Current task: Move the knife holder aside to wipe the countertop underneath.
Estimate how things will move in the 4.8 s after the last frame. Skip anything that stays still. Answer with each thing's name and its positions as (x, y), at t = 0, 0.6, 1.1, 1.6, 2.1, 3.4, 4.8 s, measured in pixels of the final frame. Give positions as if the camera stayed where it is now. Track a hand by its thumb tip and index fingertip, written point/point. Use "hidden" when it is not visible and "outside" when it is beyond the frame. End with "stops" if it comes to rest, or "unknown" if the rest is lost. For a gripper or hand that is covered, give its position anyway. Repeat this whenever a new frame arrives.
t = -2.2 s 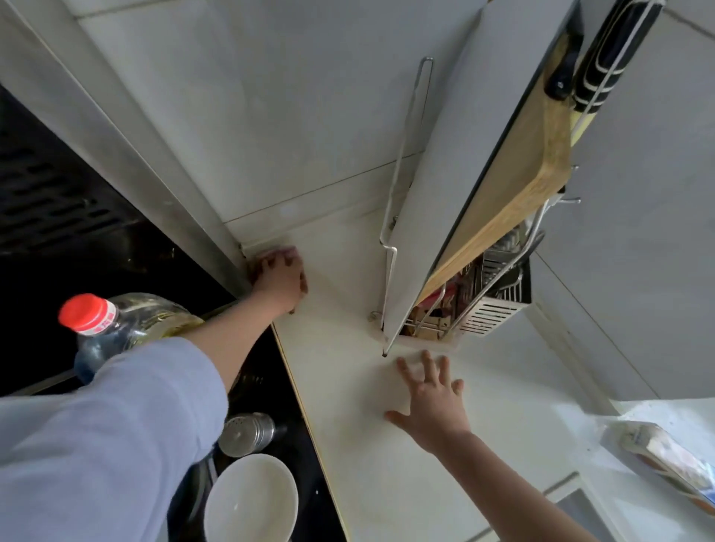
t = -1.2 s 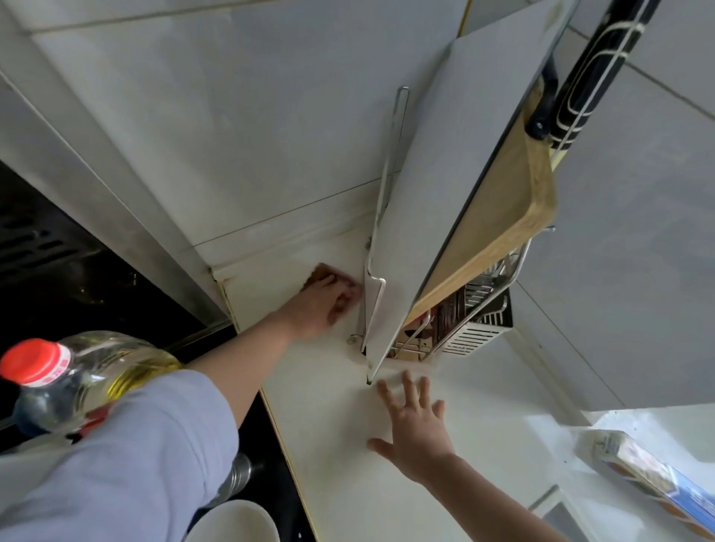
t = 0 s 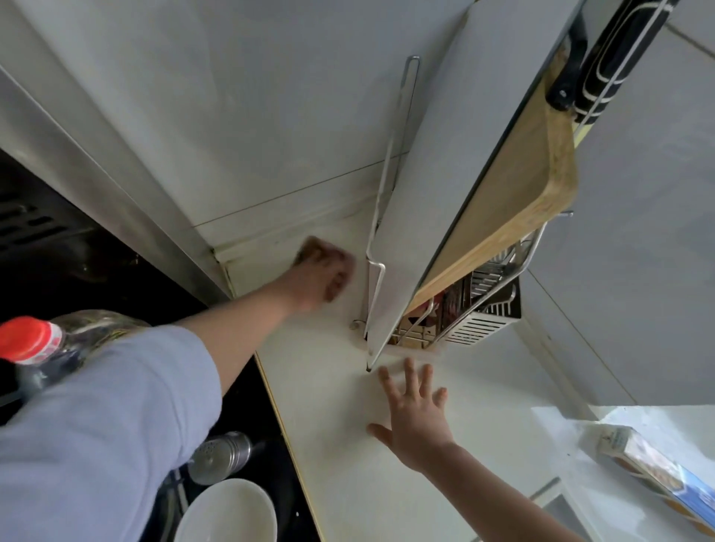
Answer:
brown cleaning cloth: (327, 262) (286, 289) (251, 268) (321, 267) (267, 283) (427, 488) (390, 456)
left hand: (324, 284)/(334, 271) (285, 309)/(295, 305) (264, 286)/(259, 268) (334, 289)/(330, 285) (271, 317)/(274, 280) (392, 474)/(422, 467) (321, 423)/(328, 405)
right hand: (370, 422)/(384, 364) (370, 421)/(385, 366) (370, 421)/(383, 365) (371, 421)/(383, 367) (371, 421)/(384, 366) (472, 479)/(461, 470) (461, 381)/(442, 393)

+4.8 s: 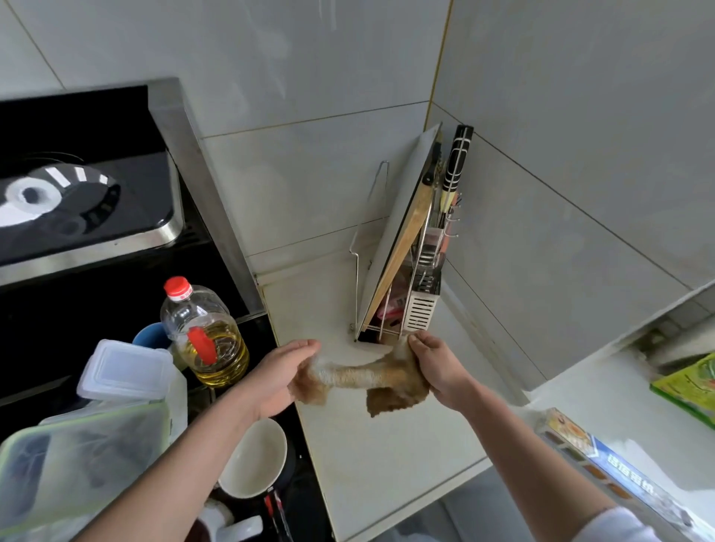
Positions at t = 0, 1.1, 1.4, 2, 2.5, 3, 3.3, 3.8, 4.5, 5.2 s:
brown cleaning cloth: (363, 378) (375, 431) (375, 432) (364, 413) (359, 394) (382, 393) (380, 375) (385, 432) (395, 392) (386, 406)
left hand: (322, 348)/(327, 343) (326, 423)/(330, 403) (341, 428)/(325, 410) (349, 393)/(365, 392) (344, 383)/(360, 367) (348, 410)/(351, 415) (332, 399)/(318, 358) (331, 450)/(352, 439) (332, 386)/(342, 386) (379, 378)/(397, 372)
right hand: (408, 336)/(398, 346) (423, 413)/(425, 394) (404, 431)/(425, 410) (388, 383)/(368, 394) (379, 394)/(366, 404) (420, 373)/(418, 361) (435, 391)/(425, 361) (443, 434)/(432, 424) (449, 398)/(434, 402) (374, 388)/(372, 377)

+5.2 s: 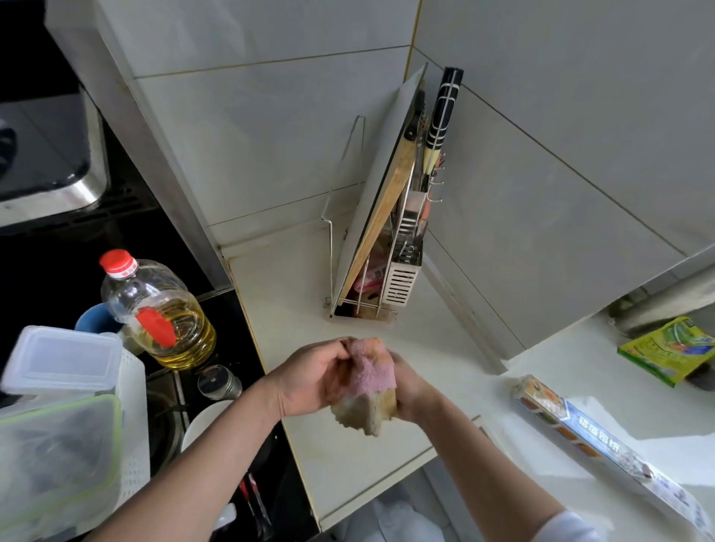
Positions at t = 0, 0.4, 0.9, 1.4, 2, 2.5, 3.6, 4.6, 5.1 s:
brown cleaning cloth: (365, 386) (343, 367) (275, 289) (274, 298) (306, 265) (305, 255) (279, 285) (283, 263) (281, 265)
left hand: (357, 357)/(377, 349) (332, 351)/(334, 341) (279, 306)/(273, 302) (289, 305)/(291, 297) (320, 282)/(326, 281) (318, 270)/(321, 270) (299, 305)/(309, 299) (293, 280)/(302, 261) (298, 280)/(303, 271)
right hand: (352, 367)/(349, 355) (351, 351)/(338, 352) (344, 343)/(340, 341) (353, 349)/(362, 328) (350, 351)/(357, 325) (337, 369)/(356, 327) stops

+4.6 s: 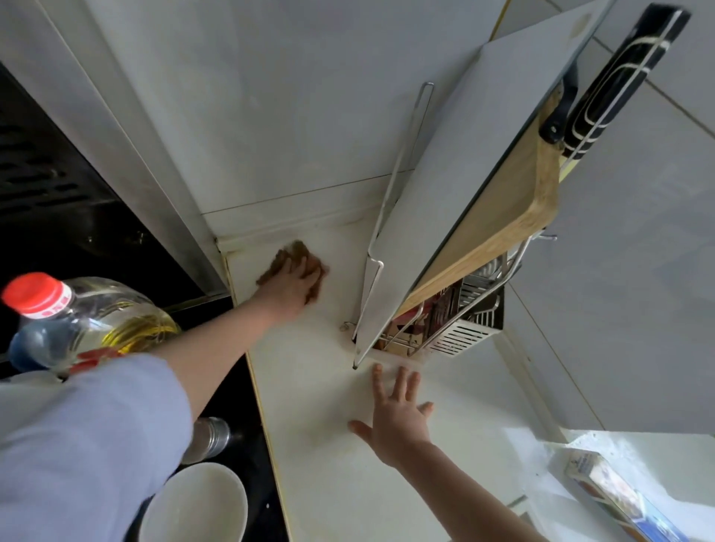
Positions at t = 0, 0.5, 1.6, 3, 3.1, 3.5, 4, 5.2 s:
brown cleaning cloth: (294, 266) (292, 269) (305, 393) (290, 445) (310, 498) (280, 408) (272, 415) (412, 426)
left hand: (305, 290)/(318, 265) (311, 292)/(318, 278) (305, 424)/(320, 395) (264, 359)/(302, 337) (278, 369)/(302, 339) (295, 347)/(303, 336) (291, 359)/(287, 330) (419, 352)/(349, 283)
right hand: (351, 417)/(380, 363) (352, 418)/(379, 363) (351, 420)/(379, 363) (288, 488)/(284, 474) (328, 538)/(317, 525) (277, 431)/(266, 411) (259, 434)/(265, 421) (444, 355)/(471, 306)

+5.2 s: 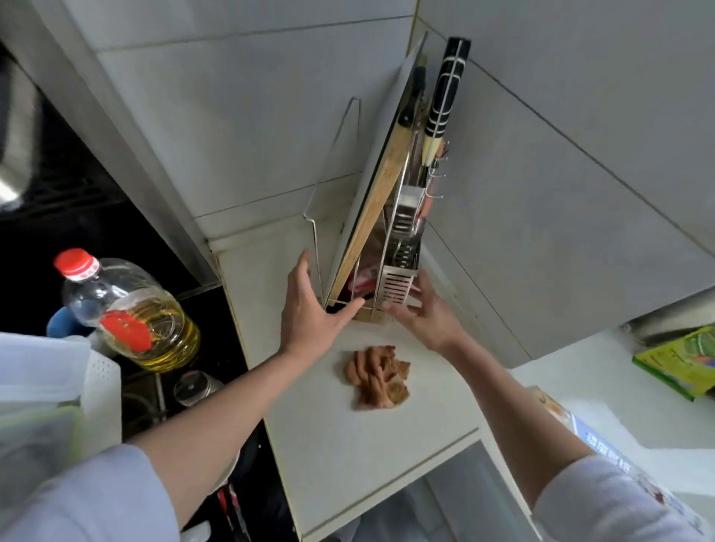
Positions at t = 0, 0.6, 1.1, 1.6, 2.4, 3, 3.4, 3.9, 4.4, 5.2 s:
brown cleaning cloth: (378, 377) (378, 377) (378, 377) (378, 377) (378, 377) (377, 304) (321, 303) (413, 284) (396, 293) (396, 371)
metal knife holder with cutting boards and utensils: (393, 212) (357, 202) (316, 190) (313, 191) (303, 182) stops
left hand: (362, 298)/(305, 250) (369, 279)/(267, 227) (272, 258)/(217, 179) (287, 259)/(223, 204) (276, 248)/(210, 187) (290, 349)/(269, 306) (289, 349)/(269, 305) (289, 350)/(268, 305) (285, 350)/(270, 305) (308, 366)/(315, 328)
right hand: (385, 301)/(409, 266) (352, 298)/(372, 277) (267, 276)/(300, 263) (332, 262)/(348, 276) (354, 223)/(371, 201) (371, 319)/(372, 311) (327, 319)/(320, 312) (407, 299)/(404, 292) (385, 308)/(386, 295) (392, 389)/(387, 376)

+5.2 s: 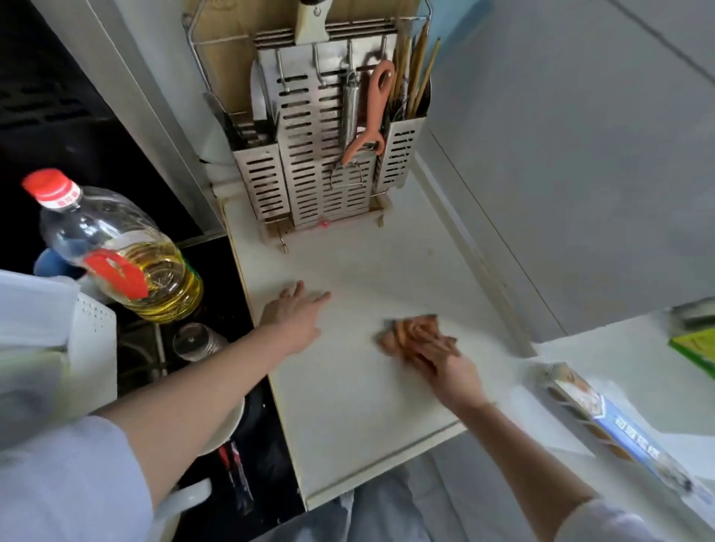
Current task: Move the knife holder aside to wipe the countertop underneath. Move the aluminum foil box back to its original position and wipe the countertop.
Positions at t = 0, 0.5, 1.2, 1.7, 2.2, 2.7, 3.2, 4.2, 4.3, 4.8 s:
brown cleaning cloth: (413, 338) (475, 362) (455, 395) outside outside (559, 355) (500, 274) (621, 355) (600, 368) (680, 491)
long blue and white aluminum foil box: (620, 430) (620, 430) (620, 430) (621, 442) (573, 432) (455, 295) (433, 243) (453, 249) stops
left hand: (317, 326)/(327, 287) (337, 355)/(339, 306) (364, 356)/(359, 311) (622, 433)/(639, 404) (568, 419)/(587, 410) (445, 280)/(463, 276) (417, 223)/(436, 220) (508, 380)/(509, 369) (519, 382)/(510, 376) (527, 383)/(509, 379)
right hand: (409, 357)/(403, 342) (459, 379)/(460, 366) (448, 413)/(440, 399) outside outside (555, 350)/(547, 355) (498, 287)/(494, 290) (587, 358)/(591, 352) (570, 374)/(572, 363) (636, 485)/(642, 488)

